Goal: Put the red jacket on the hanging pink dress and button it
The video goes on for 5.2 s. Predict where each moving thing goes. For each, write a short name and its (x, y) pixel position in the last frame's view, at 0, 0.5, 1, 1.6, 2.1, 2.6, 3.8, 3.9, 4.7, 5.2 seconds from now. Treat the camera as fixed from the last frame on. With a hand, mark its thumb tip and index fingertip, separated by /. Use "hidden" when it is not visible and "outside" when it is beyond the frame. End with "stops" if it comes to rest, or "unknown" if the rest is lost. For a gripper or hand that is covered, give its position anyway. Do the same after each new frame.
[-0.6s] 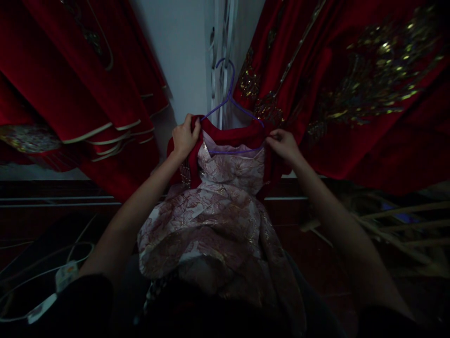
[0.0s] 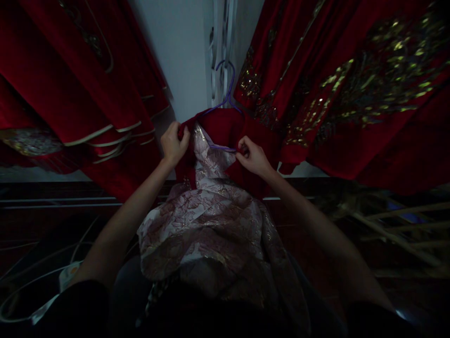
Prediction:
red jacket with jeweled clasps: (229, 131) (219, 140) (221, 142) (221, 143) (221, 143) stops
left hand: (188, 128)/(186, 133) (221, 157)/(218, 152) (219, 161)/(214, 157) (221, 162)/(222, 157) (227, 159)/(223, 159) (228, 159)/(224, 160) (226, 161)/(224, 160) (225, 162)/(225, 160) (228, 161)/(228, 160) (232, 167)/(230, 161)
right hand: (239, 155)/(240, 151) (224, 158)/(226, 154) (226, 161)/(227, 153) (227, 155)/(226, 152) (231, 155)/(226, 149) (230, 156)/(227, 150) (228, 157)/(227, 150) (227, 157)/(227, 150) (228, 156)/(230, 148) (239, 177)/(243, 164)

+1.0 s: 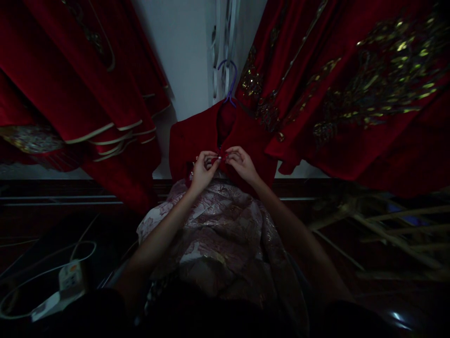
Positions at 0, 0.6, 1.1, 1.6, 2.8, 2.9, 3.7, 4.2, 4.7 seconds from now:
left hand: (219, 160)/(214, 156) (222, 161)/(223, 157) (228, 158)/(224, 158) (228, 159)/(225, 159) (226, 161)/(225, 160) (226, 161)/(225, 160) (228, 161)/(229, 159) (233, 166)/(231, 161) (242, 191)/(241, 174)
right hand: (227, 160)/(228, 152) (228, 154)/(227, 151) (232, 154)/(227, 149) (231, 155)/(228, 149) (229, 157)/(228, 149) (228, 157)/(228, 149) (229, 156)/(231, 147) (239, 177)/(243, 164) (247, 172)/(247, 156)

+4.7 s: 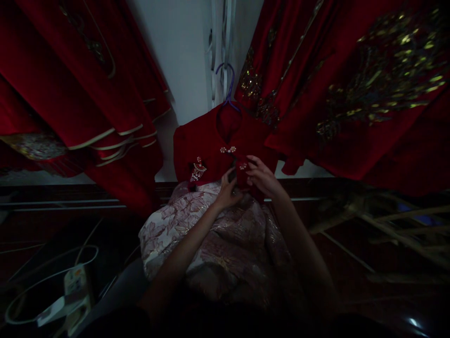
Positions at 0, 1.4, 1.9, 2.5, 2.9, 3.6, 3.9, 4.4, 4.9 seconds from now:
left hand: (244, 193)/(242, 176) (224, 181)/(220, 173) (225, 180)/(224, 172) (220, 180)/(217, 173) (205, 171)/(193, 161) (203, 165)/(202, 161) (204, 164)/(201, 160) (203, 165)/(202, 161) (204, 178)/(205, 173)
right hand: (248, 173)/(247, 158) (230, 181)/(230, 175) (229, 181)/(228, 175) (229, 184)/(232, 181) (226, 180)/(230, 179) (207, 162)/(208, 155) (207, 160)/(206, 155) (207, 161)/(204, 157) (227, 177)/(222, 173)

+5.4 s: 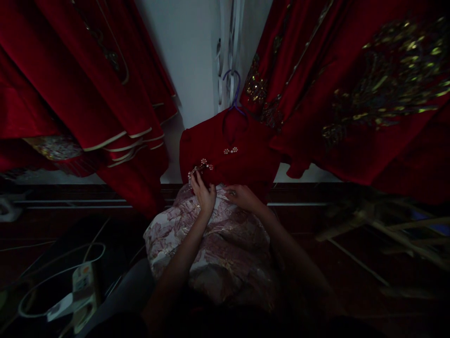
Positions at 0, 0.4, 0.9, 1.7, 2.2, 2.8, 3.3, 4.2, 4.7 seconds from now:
left hand: (211, 185)/(198, 172) (211, 185)/(199, 175) (208, 182)/(200, 175) (219, 190)/(219, 187) (217, 189)/(214, 185) (218, 188)/(218, 184) (218, 189)/(218, 185) (217, 190)/(218, 186) (221, 189)/(218, 186)
right hand: (226, 194)/(221, 190) (226, 191)/(222, 189) (229, 194)/(226, 191) (235, 181)/(235, 180) (220, 183)/(221, 180) (222, 186)/(226, 182) (223, 186)/(225, 181) (222, 189)/(225, 181) (229, 188)/(229, 183)

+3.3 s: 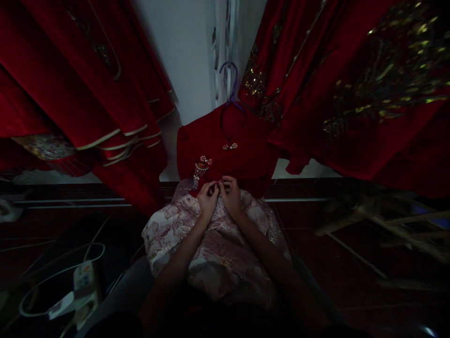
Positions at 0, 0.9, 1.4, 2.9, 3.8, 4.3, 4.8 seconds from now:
left hand: (216, 186)/(216, 182) (215, 187)/(216, 183) (219, 186)/(216, 183) (212, 180)/(216, 186) (212, 163)/(212, 164) (233, 148)/(231, 142) (232, 149)/(232, 147)
right hand: (221, 183)/(223, 177) (220, 186)/(224, 178) (227, 185)/(227, 180) (222, 188)/(223, 181) (226, 188)/(226, 182) (232, 187)/(230, 183) unknown

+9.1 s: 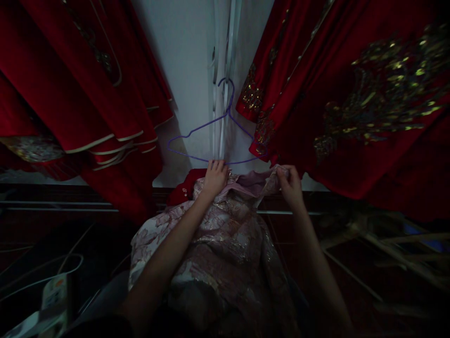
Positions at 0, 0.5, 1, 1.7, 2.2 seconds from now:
left hand: (229, 174)/(228, 172) (221, 179)/(220, 176) (222, 180)/(221, 177) (223, 180)/(223, 177) (234, 176)/(232, 176)
right hand: (280, 170)/(279, 169) (289, 165)/(288, 166) (293, 166)/(292, 166) (263, 144)/(262, 146) (261, 141)/(262, 143)

